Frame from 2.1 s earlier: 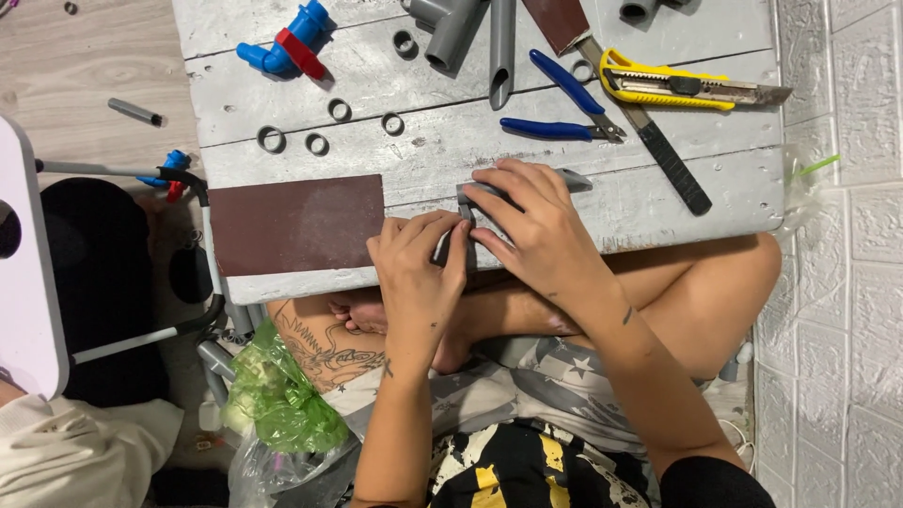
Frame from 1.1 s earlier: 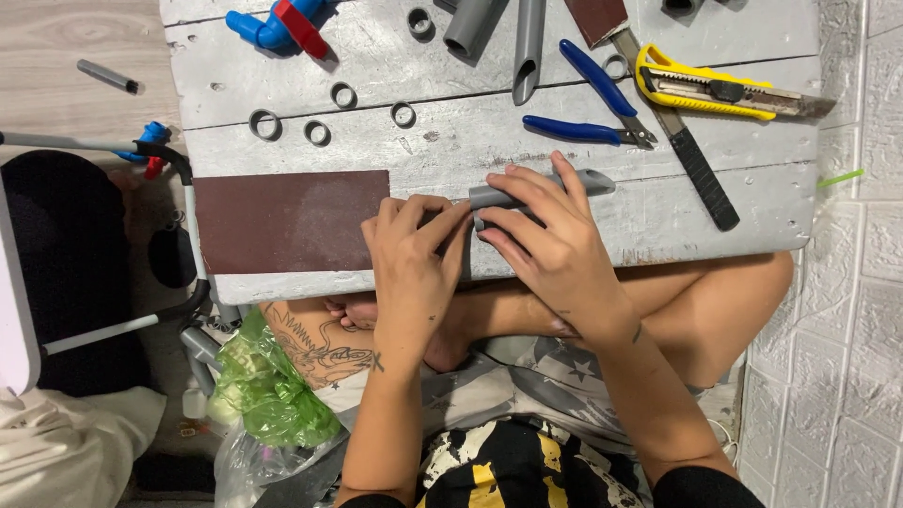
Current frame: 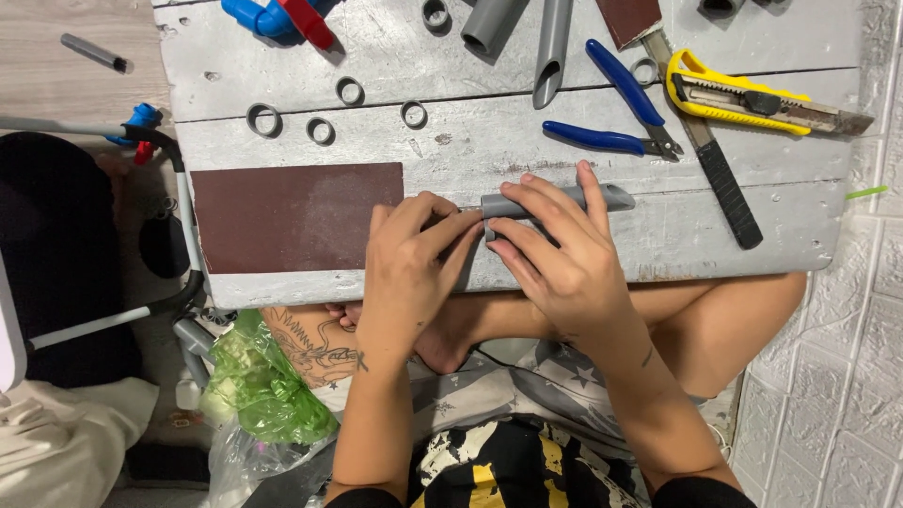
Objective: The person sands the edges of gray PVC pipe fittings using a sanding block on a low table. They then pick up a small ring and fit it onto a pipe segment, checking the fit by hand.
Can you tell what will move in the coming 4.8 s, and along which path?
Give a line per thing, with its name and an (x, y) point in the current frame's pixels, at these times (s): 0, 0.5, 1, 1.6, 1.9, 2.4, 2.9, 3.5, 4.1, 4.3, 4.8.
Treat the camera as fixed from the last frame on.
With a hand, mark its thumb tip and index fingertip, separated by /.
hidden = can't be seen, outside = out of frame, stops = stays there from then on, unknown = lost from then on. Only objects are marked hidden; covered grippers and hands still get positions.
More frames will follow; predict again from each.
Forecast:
gray PVC pipe with angled tip: (557, 202) (558, 203) (562, 206) (563, 204) (561, 206) (561, 207) (556, 210) (553, 215) (543, 255) (547, 257) (554, 265)
small gray PVC ring: (490, 230) (490, 231) (492, 233) (494, 233) (494, 234) (492, 236) (488, 238) (488, 243) (505, 300) (505, 302) (505, 313)
left hand: (478, 225)/(480, 213) (484, 227)/(483, 216) (488, 226)/(482, 220) (488, 227)/(484, 218) (478, 230)/(475, 209) (491, 230)/(490, 215) (484, 236)/(488, 218) (486, 235)/(485, 225) (498, 286)/(494, 280) (506, 298)/(500, 279) (494, 296)/(507, 292)
right hand: (493, 236)/(495, 227) (493, 236)/(495, 229) (495, 237)/(500, 230) (496, 239)/(501, 229) (495, 239)/(500, 231) (493, 241)/(500, 232) (490, 244)/(497, 235) (490, 249)/(498, 239) (490, 306)/(509, 294) (500, 305)/(516, 298) (500, 318)/(521, 306)

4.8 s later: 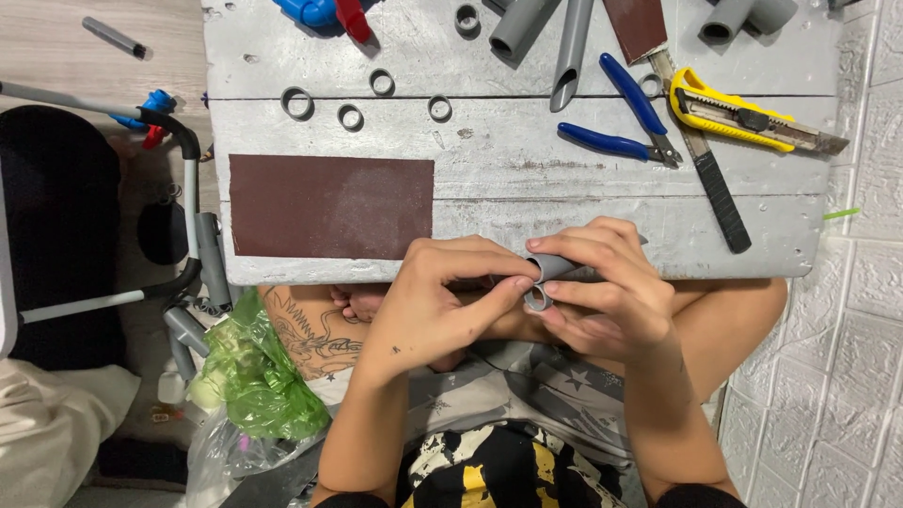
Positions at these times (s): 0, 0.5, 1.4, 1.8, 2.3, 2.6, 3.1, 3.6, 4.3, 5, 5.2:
gray PVC pipe with angled tip: (584, 254) (584, 256) (577, 258) (576, 257) (575, 255) (583, 252) (583, 256) (558, 247) (442, 250) (600, 233) (599, 231)
small gray PVC ring: (536, 298) (525, 299) (522, 300) (522, 298) (521, 291) (520, 287) (506, 286) (460, 299) (364, 300) (532, 261) (532, 256)
brown sandpaper sheet: (332, 207) (332, 207) (332, 207) (332, 207) (332, 207) (332, 207) (332, 207) (332, 207) (341, 173) (360, 164) (360, 164)
left hand: (529, 280)/(540, 278) (518, 281)/(526, 280) (515, 289)/(526, 284) (522, 291)/(523, 283) (523, 288)/(524, 273) (519, 275)/(524, 269) (506, 274)/(513, 264) (464, 286)/(462, 274) (378, 292)/(369, 275) (525, 247)/(527, 240) (518, 243)/(522, 234)
right hand: (529, 304)/(551, 292) (523, 303)/(536, 294) (521, 307)/(532, 297) (521, 306)/(532, 295) (515, 294)/(527, 288) (514, 292)/(528, 281) (544, 336)/(565, 299) (430, 334)/(439, 311) (415, 271)/(405, 202) (533, 270)/(534, 249) (533, 261)/(534, 245)

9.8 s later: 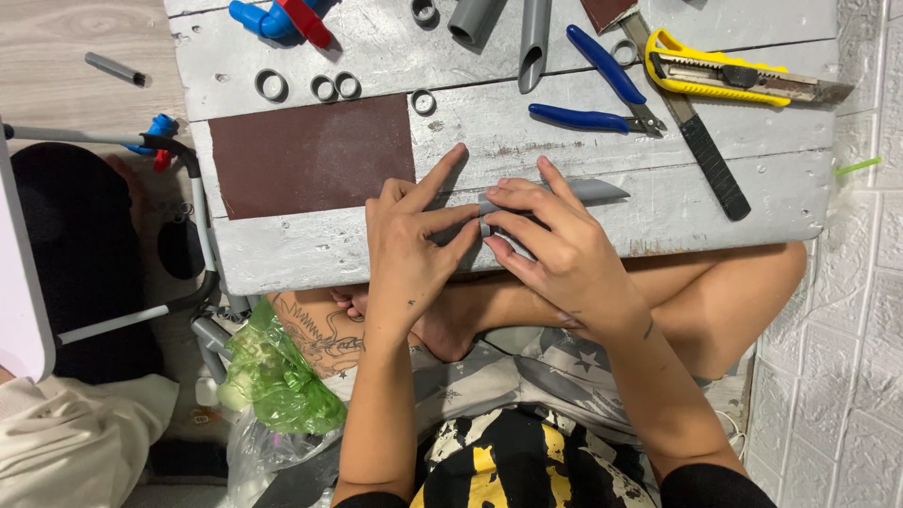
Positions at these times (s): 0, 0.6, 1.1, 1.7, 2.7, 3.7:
right hand: (484, 238)/(487, 221) (483, 237)/(487, 223) (483, 238)/(486, 221) (484, 237)/(487, 222) (700, 185)/(722, 151) (718, 176)/(734, 125)

